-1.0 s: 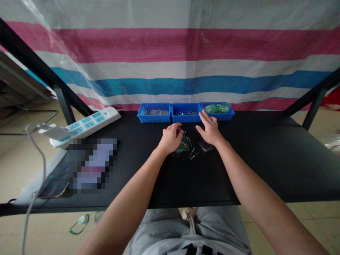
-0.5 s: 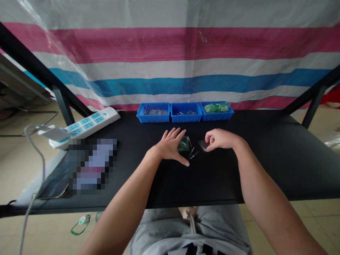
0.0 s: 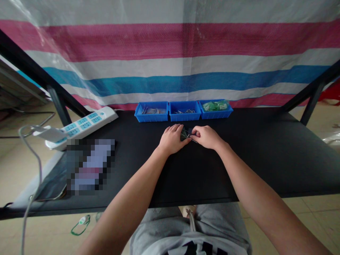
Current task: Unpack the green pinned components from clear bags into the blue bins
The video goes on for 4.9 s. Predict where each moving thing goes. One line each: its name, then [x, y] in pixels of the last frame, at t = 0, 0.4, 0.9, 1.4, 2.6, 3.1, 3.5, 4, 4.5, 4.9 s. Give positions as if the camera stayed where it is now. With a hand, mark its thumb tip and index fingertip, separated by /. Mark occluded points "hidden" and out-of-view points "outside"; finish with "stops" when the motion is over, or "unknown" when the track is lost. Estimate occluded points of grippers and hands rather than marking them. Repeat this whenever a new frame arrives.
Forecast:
small clear bag of brownish parts: [194, 134] [192, 132] [185, 130] [185, 129] [170, 115] [155, 110] stops
left hand: [191, 139]/[185, 125] [178, 126]/[178, 124] [185, 129]/[185, 127] [182, 127]/[184, 126] [168, 118]/[168, 118] [161, 118]/[152, 108] [169, 123]/[161, 112] [183, 133]/[185, 130] [183, 136]/[185, 129] [185, 140]/[186, 126]
right hand: [192, 137]/[193, 136] [191, 134]/[192, 132] [188, 127]/[184, 130] [187, 130]/[187, 130] [189, 129]/[189, 133] [189, 132]/[188, 134] [185, 137]/[185, 125] [185, 140]/[182, 135] [186, 137]/[183, 135] [186, 136]/[185, 127]

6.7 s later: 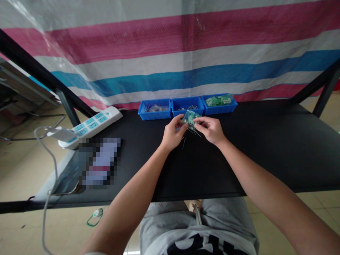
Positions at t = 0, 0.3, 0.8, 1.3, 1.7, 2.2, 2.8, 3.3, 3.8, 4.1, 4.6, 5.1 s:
clear bag of green components: [191, 118] [213, 99] [219, 100] [219, 99] [217, 99] stops
left hand: [186, 125]/[184, 115] [180, 124]/[179, 116] [181, 128]/[179, 122] [182, 130]/[181, 126] [183, 130]/[182, 126] [183, 131]/[182, 126] [178, 130]/[182, 125] [176, 129]/[181, 120] [187, 129]/[188, 123] [190, 128]/[191, 132] [189, 129]/[190, 124] [187, 128]/[188, 120]
right hand: [194, 125]/[192, 122] [209, 116]/[211, 102] [210, 119]/[217, 102] [209, 120]/[217, 102] [214, 116]/[218, 105] [211, 116]/[214, 105] [193, 131]/[194, 129] [194, 130]/[195, 132] [192, 123]/[194, 126] [193, 122]/[194, 125] [191, 124]/[193, 125] [193, 127]/[193, 128]

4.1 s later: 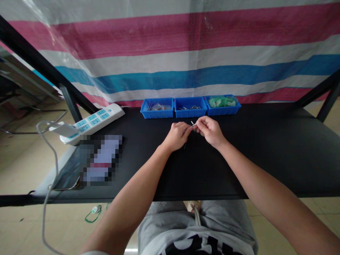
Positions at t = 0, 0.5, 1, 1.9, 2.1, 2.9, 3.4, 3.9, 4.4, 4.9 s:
left hand: [192, 128]/[193, 132] [191, 129]/[193, 124] [190, 128]/[191, 120] [185, 125]/[186, 118] [186, 126]/[187, 119] [186, 127]/[187, 123] [186, 128]/[187, 124] [190, 125]/[187, 134] [188, 125]/[189, 126] [187, 124]/[188, 128]
right hand: [196, 122]/[197, 126] [194, 124]/[196, 125] [196, 127]/[196, 128] [196, 124]/[200, 106] [196, 125]/[201, 106] [195, 130]/[196, 128] [196, 129]/[196, 131] [191, 129]/[190, 130] [193, 126]/[194, 129] [193, 128]/[194, 127]

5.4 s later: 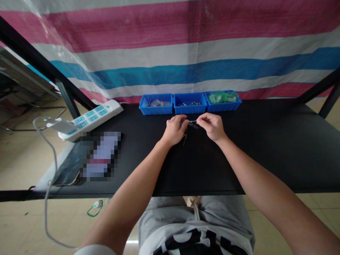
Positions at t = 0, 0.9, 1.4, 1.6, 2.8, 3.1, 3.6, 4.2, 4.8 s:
thin metal pin: hidden hidden hidden hidden [192, 122] [191, 124] [192, 121] [192, 121] [200, 100]
left hand: [187, 121]/[187, 119] [185, 122]/[185, 119] [184, 123]/[186, 121] [185, 124]/[186, 121] [186, 120]/[188, 122] [188, 121]/[188, 129] [187, 120]/[189, 125] [188, 122]/[188, 124] [188, 124]/[186, 117]
right hand: [197, 120]/[197, 124] [199, 121]/[201, 104] [193, 126]/[197, 123] [193, 127]/[196, 125] [197, 122]/[196, 124] [195, 123]/[194, 125] [195, 121]/[194, 125] [195, 125]/[195, 123] [201, 115]/[200, 103]

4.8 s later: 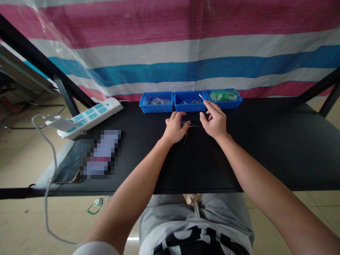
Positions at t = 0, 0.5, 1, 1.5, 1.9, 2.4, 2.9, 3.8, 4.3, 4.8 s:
thin metal pin: hidden hidden hidden hidden [193, 125] [192, 125] [191, 122] [192, 119] [193, 122] [199, 103]
left hand: [188, 122]/[186, 115] [189, 123]/[188, 117] [188, 122]/[187, 116] [189, 121]/[188, 118] [189, 121]/[188, 118] [190, 120]/[190, 120] [188, 120]/[189, 124] [188, 120]/[188, 123] [191, 125]/[190, 122] [189, 122]/[188, 116]
right hand: [202, 113]/[201, 101] [201, 117]/[203, 101] [199, 116]/[199, 107] [193, 125]/[193, 125] [195, 126]/[195, 127] [195, 125]/[195, 127] [193, 123]/[194, 125] [195, 122]/[195, 118] [197, 120]/[198, 123] [203, 114]/[199, 109]

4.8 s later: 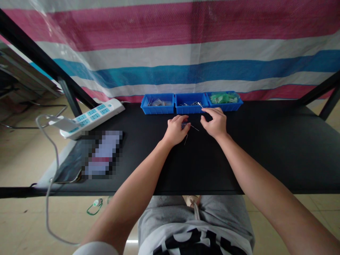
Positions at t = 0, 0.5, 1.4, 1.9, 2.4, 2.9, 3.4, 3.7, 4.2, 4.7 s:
thin metal pin: [195, 128] [195, 128] [193, 125] [194, 126] [192, 124] [193, 121] [193, 123] [193, 123] [194, 113] [203, 99]
left hand: [189, 123]/[189, 118] [190, 125]/[190, 119] [190, 126]/[190, 121] [190, 125]/[190, 121] [190, 123]/[190, 127] [188, 120]/[189, 122] [190, 124]/[191, 124] [190, 124]/[191, 125] [184, 122]/[186, 120] [182, 123]/[187, 123]
right hand: [203, 116]/[200, 110] [199, 121]/[202, 104] [194, 127]/[196, 125] [195, 125]/[196, 128] [193, 125]/[194, 128] [195, 122]/[195, 125] [195, 123]/[197, 123] [196, 123]/[197, 125] [199, 119]/[197, 117] [198, 120]/[202, 102]

